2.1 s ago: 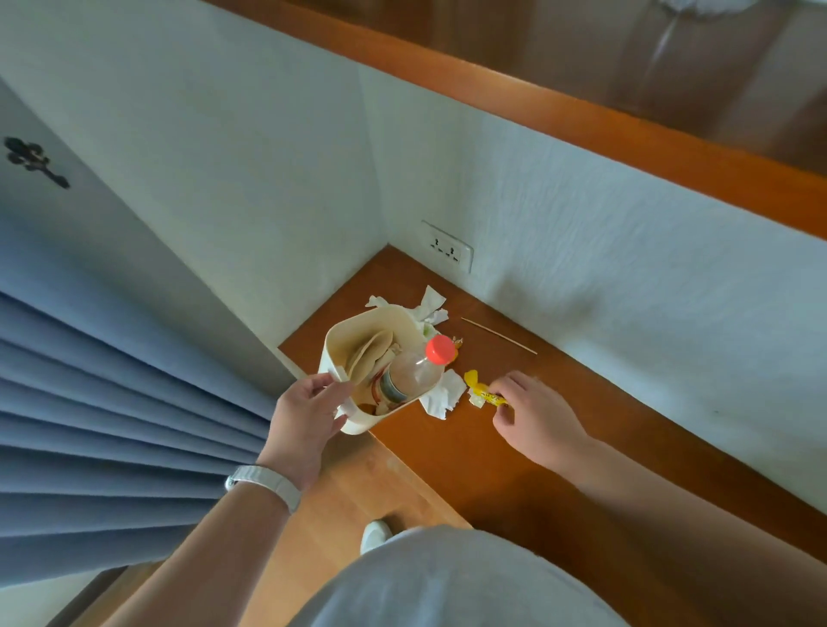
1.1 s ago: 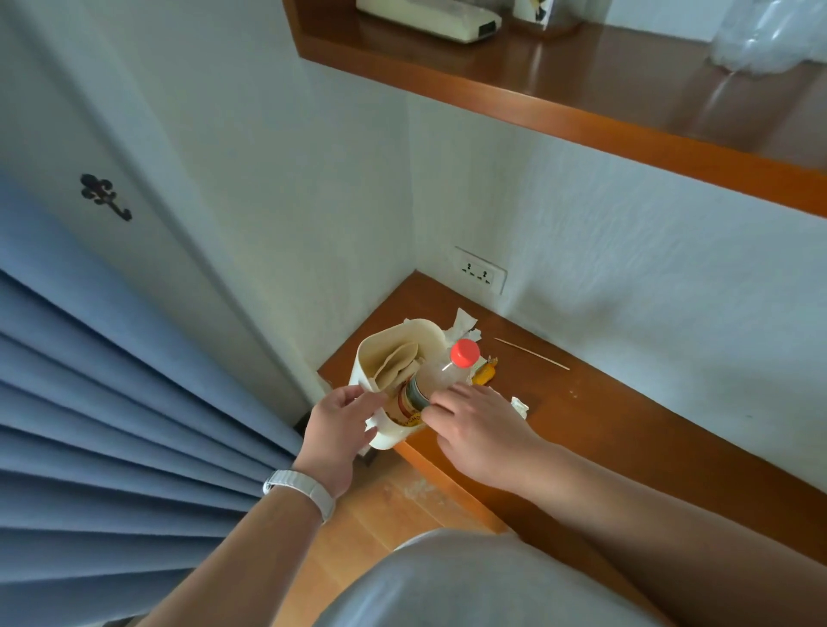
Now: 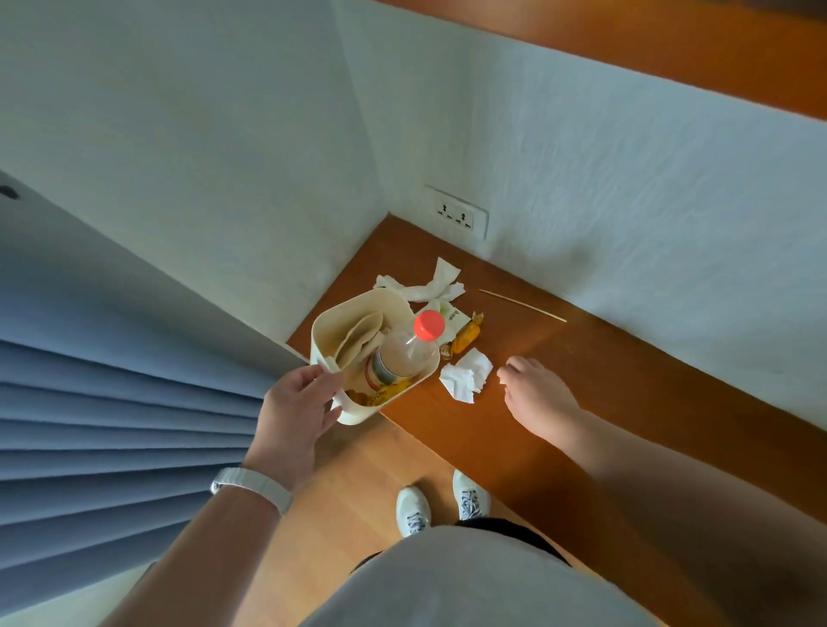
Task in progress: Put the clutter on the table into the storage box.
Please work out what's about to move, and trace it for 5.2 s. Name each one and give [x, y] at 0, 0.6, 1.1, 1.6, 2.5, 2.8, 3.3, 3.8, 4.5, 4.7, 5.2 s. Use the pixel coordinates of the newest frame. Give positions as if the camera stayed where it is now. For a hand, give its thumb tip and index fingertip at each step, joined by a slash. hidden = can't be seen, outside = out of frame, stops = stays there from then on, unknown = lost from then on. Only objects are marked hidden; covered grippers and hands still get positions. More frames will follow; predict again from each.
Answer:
cream storage box: [370, 354] [391, 341] [366, 330] [340, 327] [349, 323] [351, 318] [331, 310] [314, 317] [328, 316] [335, 319] [333, 326]
yellow candy wrapper: [388, 392] [414, 378] [388, 367] [364, 357] [371, 357] [372, 354] [355, 352] [340, 351] [354, 345] [361, 348] [357, 357]
small white paper scrap: [486, 373] [447, 368] hidden hidden hidden hidden hidden hidden hidden hidden hidden
crumpled white tissue: [465, 375] [465, 375] [465, 375] [448, 377] [473, 379] [431, 351] [320, 325] hidden hidden hidden hidden
orange snack wrapper: [465, 336] [465, 336] [465, 336] [465, 336] [465, 336] [465, 336] [465, 336] [465, 336] [465, 336] [454, 345] [460, 373]
left hand: [339, 370]/[342, 372] [366, 365]/[365, 359] [346, 350]/[343, 348] [313, 344]/[317, 345] [321, 341]/[322, 338] [320, 334]/[321, 330] [310, 333]/[313, 332] [285, 336]/[287, 335] [297, 336]/[301, 337] [305, 339]/[309, 339] [302, 346]/[305, 344]
right hand: [507, 384]/[499, 367] [444, 375]/[441, 364] [369, 378]/[369, 360] [443, 385]/[440, 353] [486, 382]/[484, 378] [444, 369]/[440, 357] [342, 338]/[341, 331] [350, 362]/[349, 348] [474, 359]/[458, 339] [482, 361]/[465, 344] [476, 371]/[469, 364]

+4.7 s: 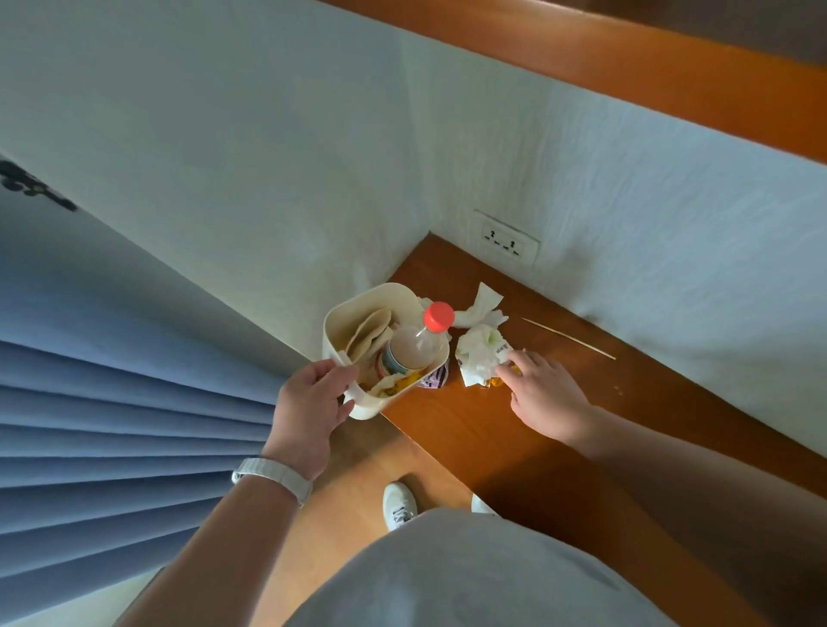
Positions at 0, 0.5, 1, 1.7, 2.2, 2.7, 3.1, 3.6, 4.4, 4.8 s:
cream storage box: [380, 349] [379, 357] [374, 353] [366, 358] [370, 364] [358, 371] [368, 366] [395, 358] [378, 356] [371, 352]
orange snack wrapper: [498, 379] [501, 418] [408, 418] [370, 417] [350, 416] [364, 405] [377, 408] [377, 403] [375, 396] [385, 373]
small white tissue wad: [476, 362] [476, 362] [476, 362] [476, 362] [476, 362] [475, 365] [474, 368] [394, 385] hidden hidden
left hand: [349, 369]/[353, 368] [347, 377]/[349, 375] [345, 368]/[347, 368] [345, 382]/[343, 377] [341, 388]/[338, 381] [331, 395]/[330, 395] [339, 385]/[342, 385] [375, 385]/[377, 381] [349, 372]/[347, 369] [343, 370]/[341, 369]
right hand: [524, 396]/[507, 376] [518, 407]/[511, 398] [451, 396]/[456, 374] [375, 414]/[379, 392] [470, 388]/[469, 368] [484, 383]/[477, 365] [477, 378]/[476, 373] [399, 387]/[401, 384] [481, 354]/[484, 339] [478, 353]/[474, 330]

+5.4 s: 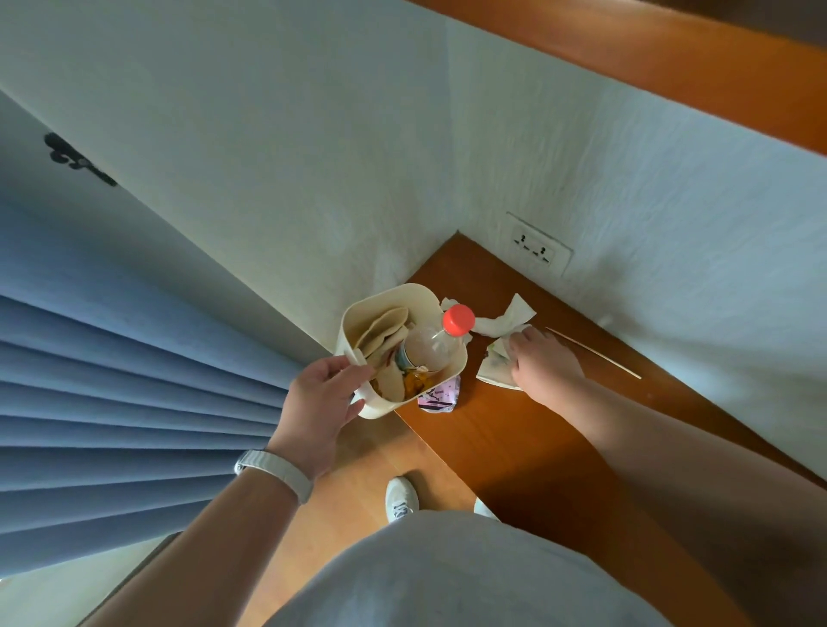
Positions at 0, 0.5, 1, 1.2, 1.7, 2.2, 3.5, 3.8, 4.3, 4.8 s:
cream storage box: [399, 349] [404, 352] [418, 345] [412, 343] [402, 339] [388, 341] [410, 350] [408, 350] [406, 337] [375, 341]
orange snack wrapper: [415, 380] [421, 385] [434, 378] [427, 374] [423, 377] [409, 377] [432, 382] [427, 383] [425, 371] [396, 370]
flat white printed packet: [499, 366] [516, 375] [530, 388] [539, 357] [362, 380] [339, 381] [414, 371] [399, 381] [367, 381] [328, 374]
thin wooden stick: [594, 353] [594, 353] [594, 353] [594, 353] [594, 353] [594, 353] [566, 362] [571, 383] [499, 323] hidden
left hand: [364, 363]/[360, 360] [370, 367]/[368, 365] [382, 362]/[383, 356] [375, 357]/[375, 353] [374, 348]/[375, 346] [364, 351]/[361, 349] [375, 365]/[375, 365] [373, 364]/[373, 363] [367, 350]/[370, 350] [338, 358]/[343, 354]
right hand: [518, 359]/[515, 343] [529, 364]/[526, 345] [550, 358]/[547, 343] [573, 328]/[567, 315] [464, 309]/[453, 302] [408, 341]/[413, 338] [577, 365]/[586, 372] [563, 375]/[560, 356] [494, 324]/[505, 320] [461, 358]/[463, 337]

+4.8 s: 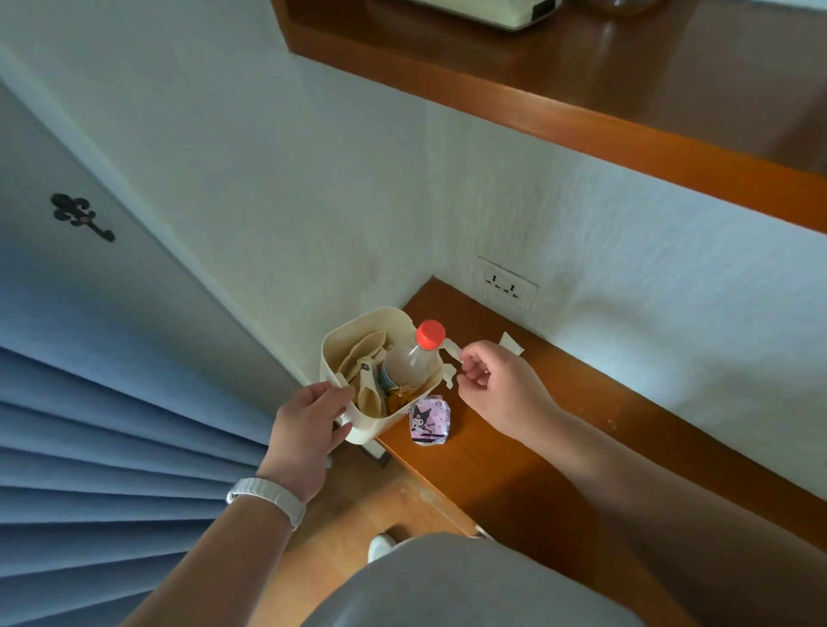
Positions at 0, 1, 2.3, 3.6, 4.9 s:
cream storage box: [377, 372] [382, 390] [403, 362] [395, 379] [413, 390]
orange snack wrapper: [399, 398] [405, 416] hidden hidden hidden
flat white printed packet: [368, 385] [373, 404] hidden hidden hidden
white tissue piece: hidden [510, 391] [422, 375] hidden hidden
long white tissue strip: [507, 345] [507, 345] [507, 345] [486, 373] [382, 357]
left hand: [345, 390]/[346, 388] [352, 407]/[351, 407] [375, 376]/[381, 377] [366, 401]/[370, 403] [376, 397]/[376, 392]
right hand: [458, 382]/[458, 362] [524, 398]/[512, 390] [429, 378]/[433, 370] [501, 398]/[483, 378] [402, 342]/[390, 340]

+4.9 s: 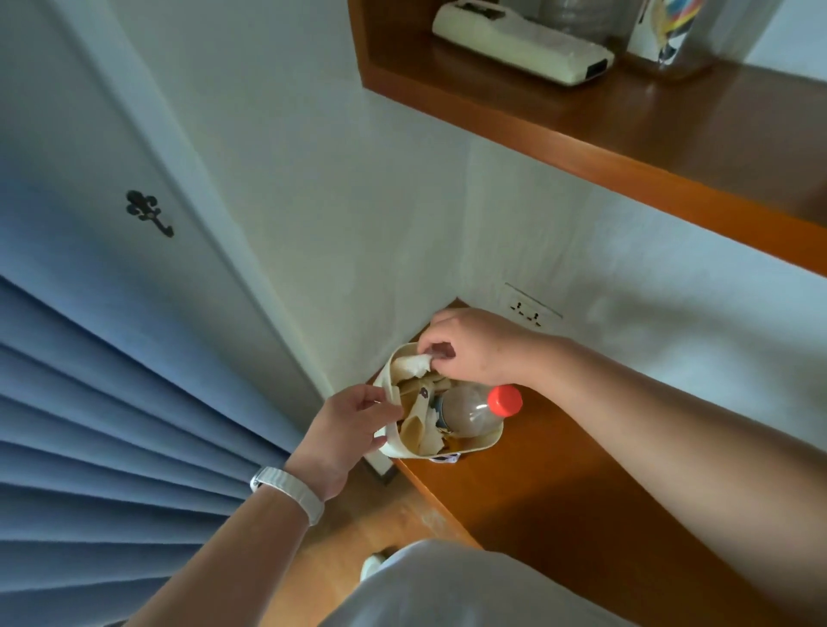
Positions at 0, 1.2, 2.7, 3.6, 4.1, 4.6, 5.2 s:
cream storage box: [434, 403] [352, 413] [406, 387] [393, 385] [375, 391] [391, 387] [406, 374]
long white tissue strip: [413, 366] [354, 377] [367, 365] [420, 334] [403, 337] [420, 335] [441, 322]
pink cartoon packet: [446, 458] [438, 440] [400, 357] [383, 357] [362, 366] [379, 358] [403, 340]
tiny white paper scrap: [465, 394] [465, 394] [465, 394] [465, 394] [464, 401] [485, 390] [401, 376]
left hand: [399, 406]/[398, 401] [320, 437]/[323, 435] [372, 400]/[371, 394] [357, 400]/[361, 399] [338, 415]/[342, 414] [354, 404]/[357, 404] [382, 388]/[384, 392]
right hand: [430, 355]/[418, 352] [445, 447]/[438, 415] [415, 331]/[412, 327] [469, 366]/[468, 347] [468, 405]/[460, 392] [485, 396]/[480, 389] [406, 370]/[398, 364]

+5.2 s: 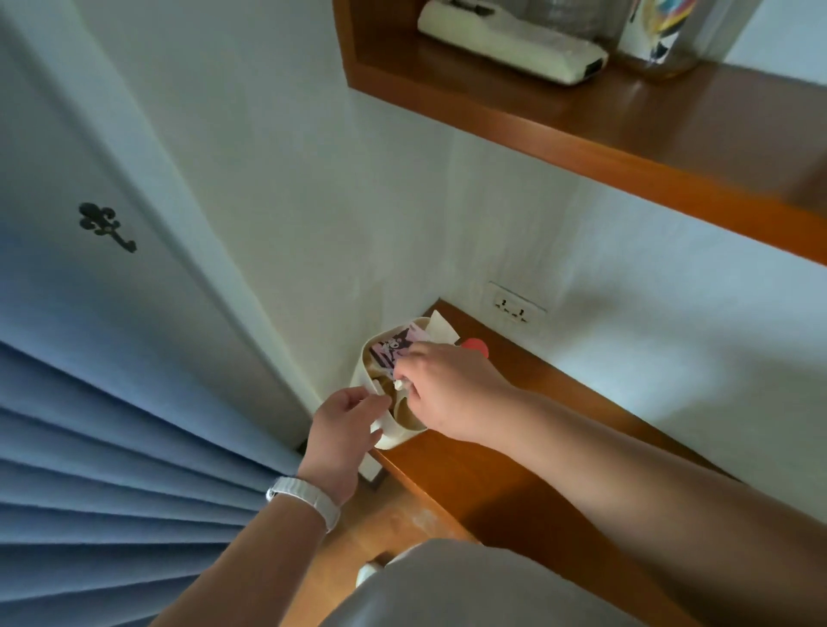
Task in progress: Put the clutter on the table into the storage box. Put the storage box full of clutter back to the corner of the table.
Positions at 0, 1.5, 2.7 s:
cream storage box: [403, 383] [431, 350] [448, 297]
long white tissue strip: [441, 328] [442, 295] [450, 255]
pink cartoon packet: [398, 348] [408, 314] [426, 278]
left hand: [380, 399]/[381, 403] [402, 372]/[409, 372] [437, 313]/[432, 324]
right hand: [407, 379]/[397, 373] [449, 373]/[472, 338] [465, 308]/[481, 283]

